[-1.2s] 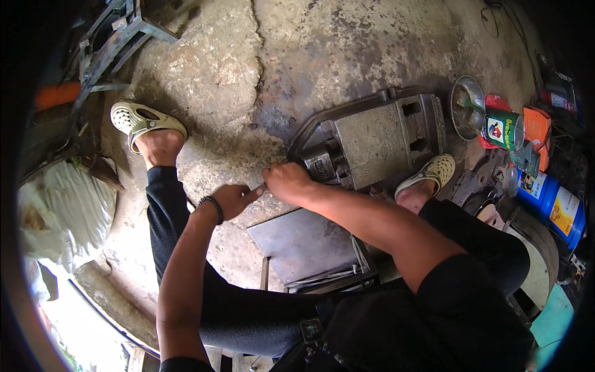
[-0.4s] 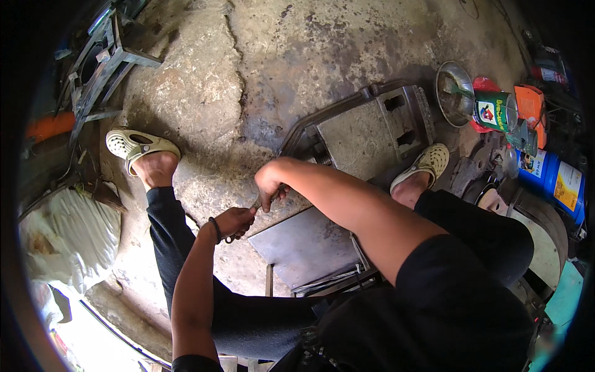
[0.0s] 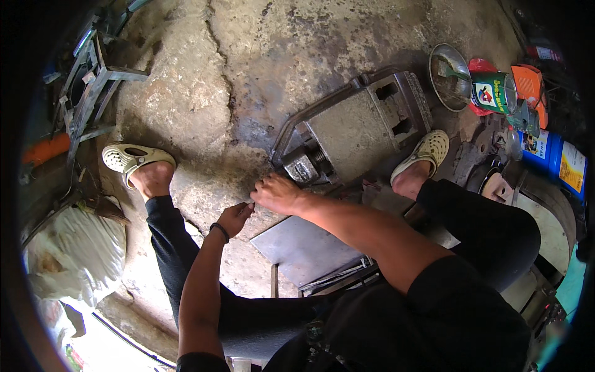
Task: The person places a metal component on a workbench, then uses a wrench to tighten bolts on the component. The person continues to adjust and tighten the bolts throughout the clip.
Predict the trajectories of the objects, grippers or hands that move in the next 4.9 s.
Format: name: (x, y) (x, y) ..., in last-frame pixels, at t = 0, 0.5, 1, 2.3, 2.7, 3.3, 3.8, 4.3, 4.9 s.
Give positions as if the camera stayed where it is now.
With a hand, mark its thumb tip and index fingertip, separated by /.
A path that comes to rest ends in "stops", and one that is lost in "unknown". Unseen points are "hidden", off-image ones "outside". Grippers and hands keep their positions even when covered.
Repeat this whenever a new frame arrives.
metal wrench: (244, 211) (247, 209) (230, 200) (244, 216) (249, 217) (239, 213) (250, 211) (245, 222) (255, 205)
left hand: (252, 206)/(251, 211) (253, 206)/(250, 209) (241, 204)/(229, 200) (250, 217)/(244, 228) (256, 217)/(249, 227) (249, 205)/(236, 227) (260, 210)/(250, 225) (250, 201)/(255, 233) (258, 201)/(253, 223)
right hand: (261, 201)/(262, 196) (260, 209)/(272, 204) (264, 189)/(261, 187) (262, 200)/(258, 189) (277, 206)/(283, 197) (256, 203)/(271, 198) (263, 190)/(267, 184) (273, 214)/(281, 195) (271, 194)/(263, 183)

